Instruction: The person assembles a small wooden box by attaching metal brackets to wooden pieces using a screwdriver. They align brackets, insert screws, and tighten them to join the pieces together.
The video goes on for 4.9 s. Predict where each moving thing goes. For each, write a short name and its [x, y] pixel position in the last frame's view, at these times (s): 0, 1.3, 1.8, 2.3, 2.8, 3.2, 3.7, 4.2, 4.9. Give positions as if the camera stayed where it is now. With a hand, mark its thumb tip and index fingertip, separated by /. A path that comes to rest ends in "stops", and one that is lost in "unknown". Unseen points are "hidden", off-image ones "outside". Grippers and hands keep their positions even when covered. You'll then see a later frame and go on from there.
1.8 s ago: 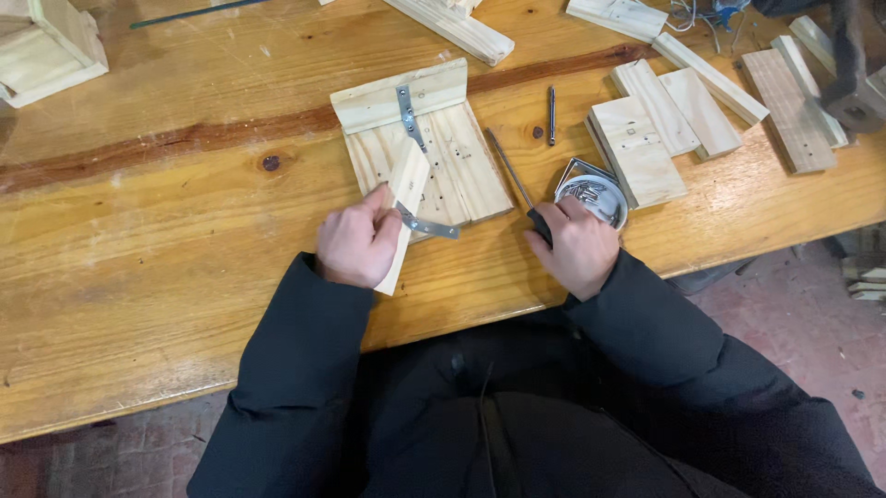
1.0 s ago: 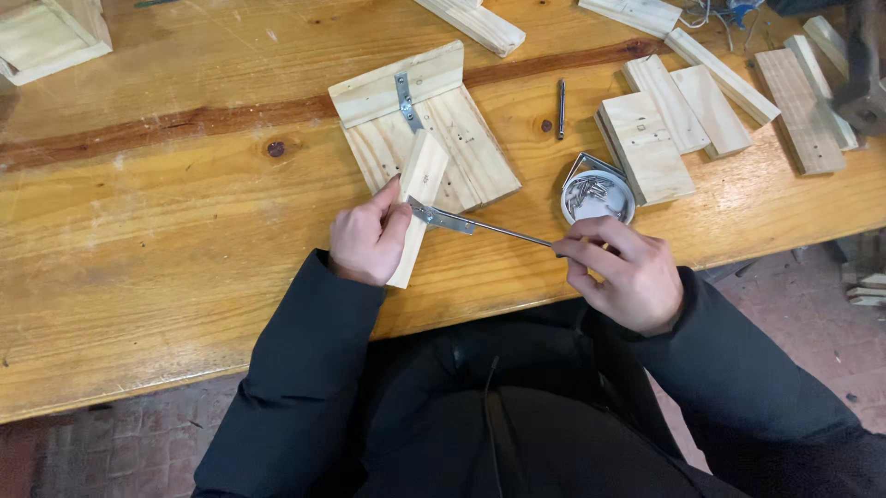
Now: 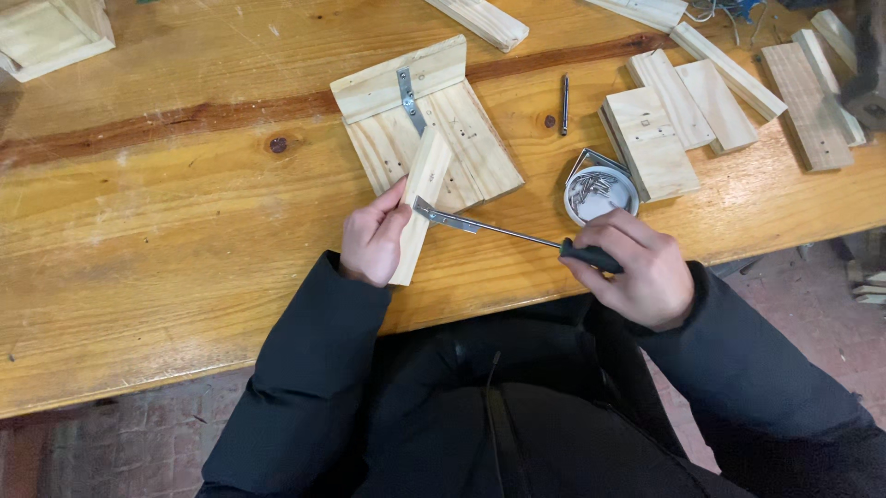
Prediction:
screwdriver with black and green handle: [548, 243] [544, 240] [545, 238] [546, 238] [549, 238] [548, 242] [546, 246] [537, 247] [553, 225]
right hand: [566, 256]/[572, 246] [552, 251]/[572, 236] [562, 245]/[576, 237] [559, 246]/[578, 234] [546, 254]/[565, 229] [556, 248]/[565, 238] [555, 243]/[547, 247] [543, 260]/[533, 247] [564, 246]/[555, 227]

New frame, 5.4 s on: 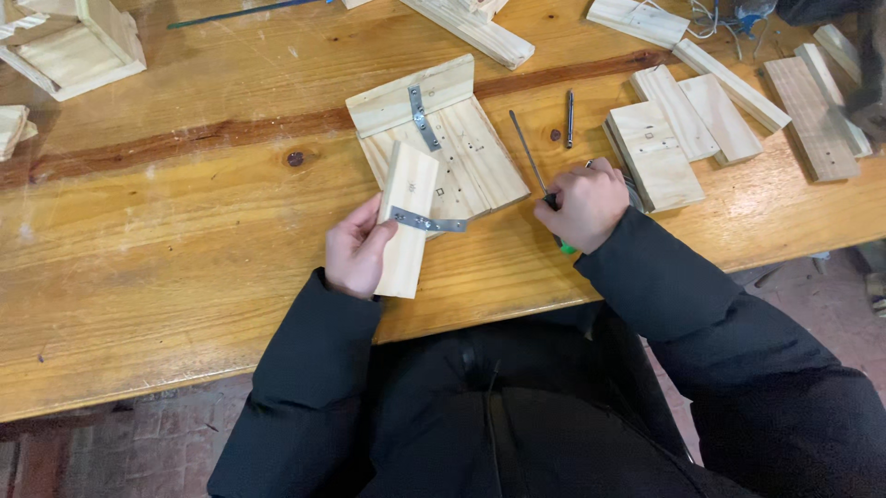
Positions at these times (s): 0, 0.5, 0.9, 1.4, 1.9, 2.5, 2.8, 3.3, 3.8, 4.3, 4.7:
small wooden plank with metal bracket: [407, 219] [360, 213] [356, 200] [361, 202] [365, 199] [371, 200] [375, 199] stops
wooden base board with attached wall and bracket: [440, 145] [440, 145] [431, 162] [430, 181] [433, 189] stops
left hand: [396, 220]/[387, 187] [351, 217]/[334, 188] [357, 199]/[333, 173] [367, 196]/[340, 177] [373, 188]/[354, 170] [378, 183]/[362, 162] [379, 179]/[364, 159] [382, 178]/[368, 158] stops
right hand: [544, 203]/[554, 195] [495, 222]/[483, 183] [469, 243]/[453, 221] [461, 276]/[445, 247] [455, 277]/[444, 260] [431, 281]/[423, 234] stops

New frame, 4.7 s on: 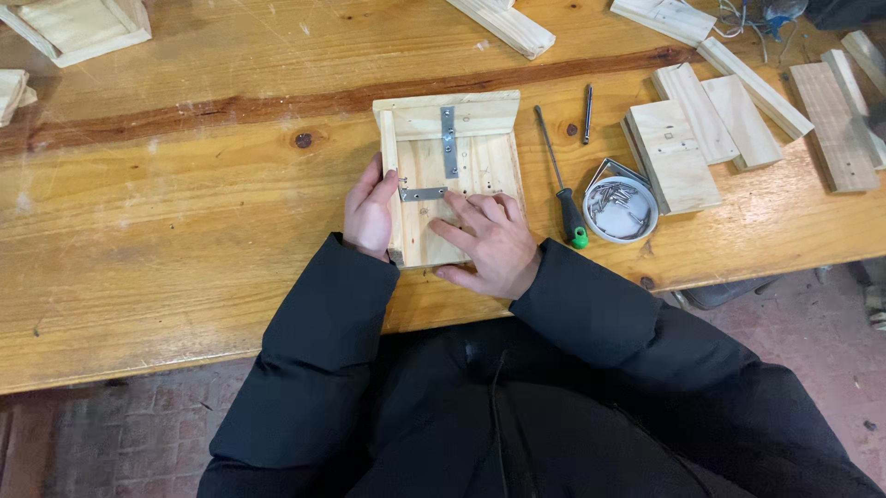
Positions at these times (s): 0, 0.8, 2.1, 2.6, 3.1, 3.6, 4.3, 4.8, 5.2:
small metal screw: hidden hidden hidden [551, 221] [494, 186] [445, 190] stops
left hand: [401, 163]/[387, 142] [391, 161]/[375, 146] [626, 287]/[605, 226] [548, 230]/[548, 218] [527, 250]/[487, 210] [518, 249]/[454, 204] stops
right hand: [435, 271]/[432, 225] [435, 271]/[433, 223] [609, 206]/[600, 206] [560, 214]/[551, 218] [501, 179]/[495, 178] [450, 188]/[441, 187] [443, 190]/[444, 188] [446, 192]/[447, 187] [444, 196]/[459, 186]

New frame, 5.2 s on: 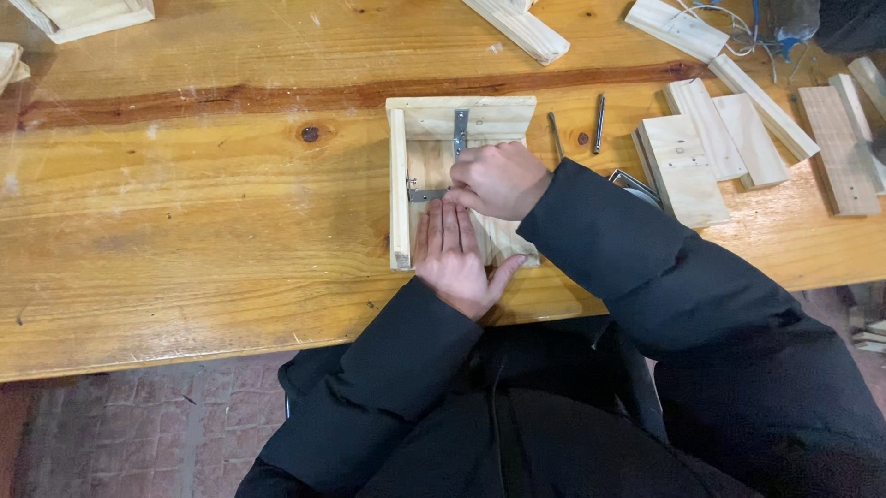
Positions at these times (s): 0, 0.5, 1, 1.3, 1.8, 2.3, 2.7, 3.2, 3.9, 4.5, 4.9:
screwdriver with black and green handle: [558, 144] [572, 192] [606, 160] [576, 120] [478, 106] [474, 104] [459, 108] [464, 107] [455, 119] [467, 121] [467, 121]
right hand: [450, 198]/[466, 189] [585, 237]/[564, 226] [610, 190]/[627, 146] [614, 91]/[675, 39] [511, 66]/[501, 14] [504, 64]/[490, 13] [441, 83]/[455, 13] [446, 103]/[466, 43] [449, 103]/[450, 51] [448, 103]/[477, 58] [458, 103]/[476, 52]

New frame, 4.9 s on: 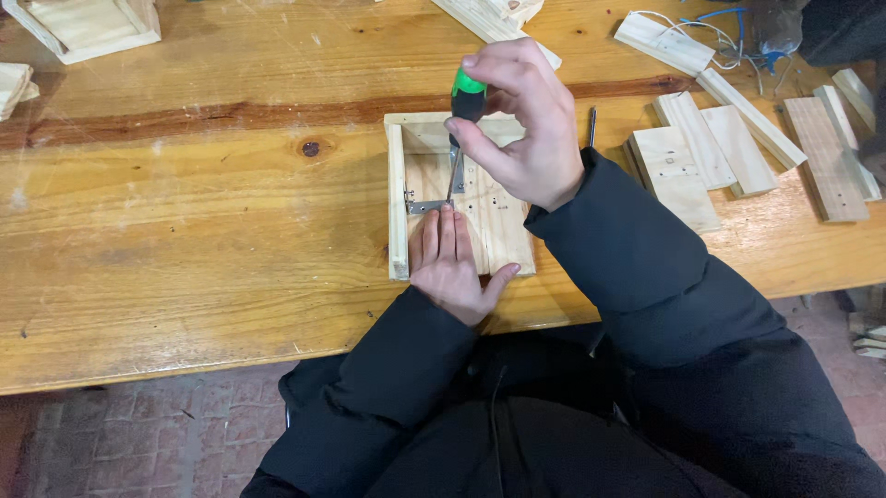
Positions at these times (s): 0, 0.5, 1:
right hand: [452, 117]/[467, 70] [467, 120]/[471, 67] [467, 105]/[464, 54]

